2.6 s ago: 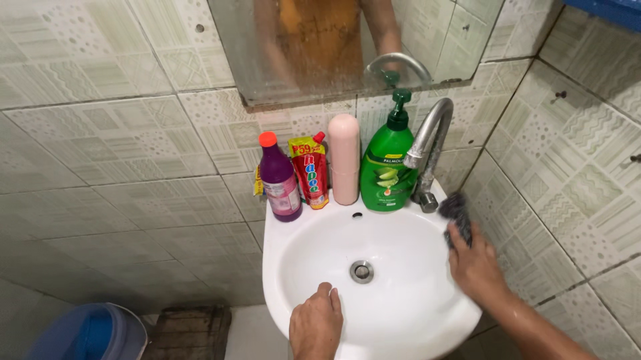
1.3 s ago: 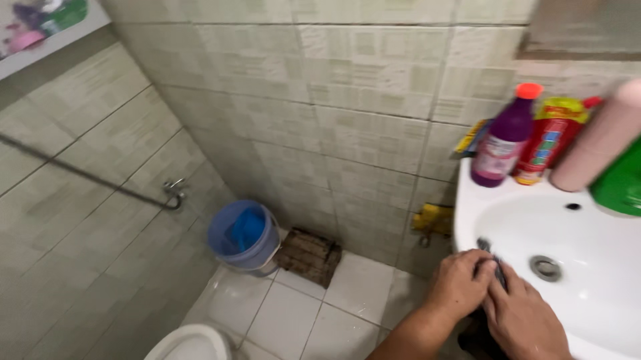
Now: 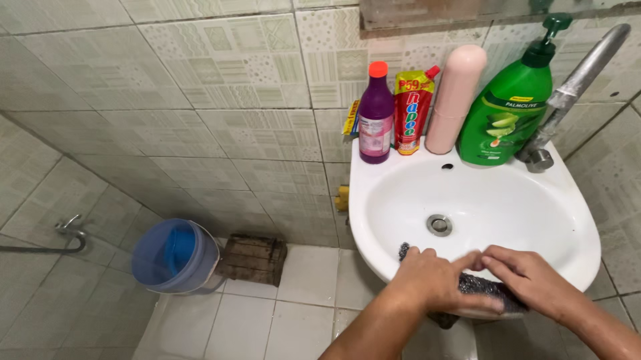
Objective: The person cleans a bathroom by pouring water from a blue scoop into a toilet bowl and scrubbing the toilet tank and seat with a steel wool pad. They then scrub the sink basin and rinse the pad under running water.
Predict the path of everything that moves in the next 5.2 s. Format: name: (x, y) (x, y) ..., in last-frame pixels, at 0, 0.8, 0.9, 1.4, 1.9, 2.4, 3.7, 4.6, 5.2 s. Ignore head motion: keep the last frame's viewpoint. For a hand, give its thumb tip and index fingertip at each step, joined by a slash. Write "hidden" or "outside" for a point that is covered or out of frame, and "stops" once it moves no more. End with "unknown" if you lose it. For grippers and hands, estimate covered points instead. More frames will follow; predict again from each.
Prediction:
steel wool pad: (471, 284) (362, 187) (356, 178) (355, 203) (432, 276) (487, 282) (398, 216) (486, 201) (388, 203)
left hand: (496, 308)/(472, 265) (374, 193)/(344, 181) (365, 182)/(340, 177) (368, 210)/(339, 211) (483, 304)/(459, 265) (512, 293)/(484, 289) (438, 241)/(421, 234) (432, 251)/(415, 261) (424, 231)/(408, 214)
right hand: (484, 261)/(480, 266) (509, 271)/(510, 276) (509, 272)/(512, 277) (509, 272)/(512, 281) (513, 270)/(511, 273) (518, 257)/(492, 254) (405, 269)/(398, 249) (518, 236)/(503, 215) (395, 256)/(387, 234)

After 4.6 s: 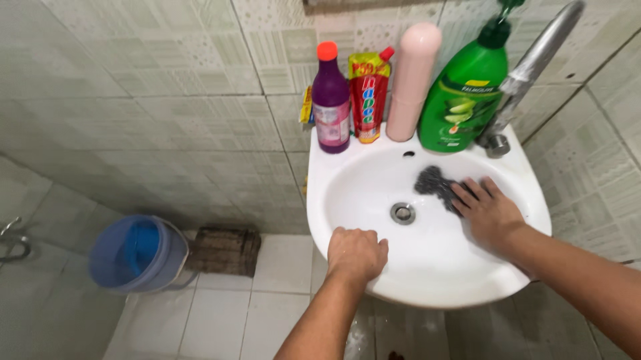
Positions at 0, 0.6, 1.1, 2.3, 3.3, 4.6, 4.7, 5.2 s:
steel wool pad: (441, 188) (342, 196) (328, 163) (502, 173) (417, 205) (327, 194) (327, 192) (375, 247)
left hand: (385, 242)/(371, 253) (376, 223)/(362, 207) (362, 216)/(340, 193) (367, 231)/(351, 227) (367, 219)/(355, 223) (293, 258)/(298, 255) (292, 261)/(294, 255) (375, 252)/(366, 230)
right hand: (470, 221)/(457, 201) (350, 250)/(343, 227) (342, 208)/(328, 190) (510, 208)/(491, 189) (430, 231)/(409, 211) (321, 245)/(312, 208) (318, 226)/(315, 197) (434, 178)/(422, 183)

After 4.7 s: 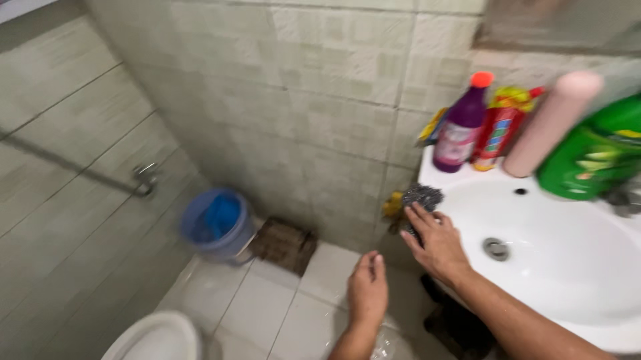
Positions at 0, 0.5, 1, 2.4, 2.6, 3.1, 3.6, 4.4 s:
steel wool pad: (421, 203) (463, 262) (518, 254) (444, 225) (453, 221) stops
metal faucet knob: (626, 202) (626, 202) (640, 194) outside stops
left hand: (378, 256)/(376, 253) (463, 266)/(455, 245) (512, 254)/(503, 246) (457, 250)/(461, 242) (456, 249)/(464, 232) (460, 248)/(467, 220) (454, 246)/(465, 216) (457, 247)/(466, 212)
right hand: (405, 232)/(406, 205) (520, 218)/(503, 221) (601, 198)/(615, 206) (506, 249)/(506, 224) (489, 251)/(512, 236) (456, 260)/(446, 257) (511, 275)/(511, 267) (475, 283)/(459, 277)

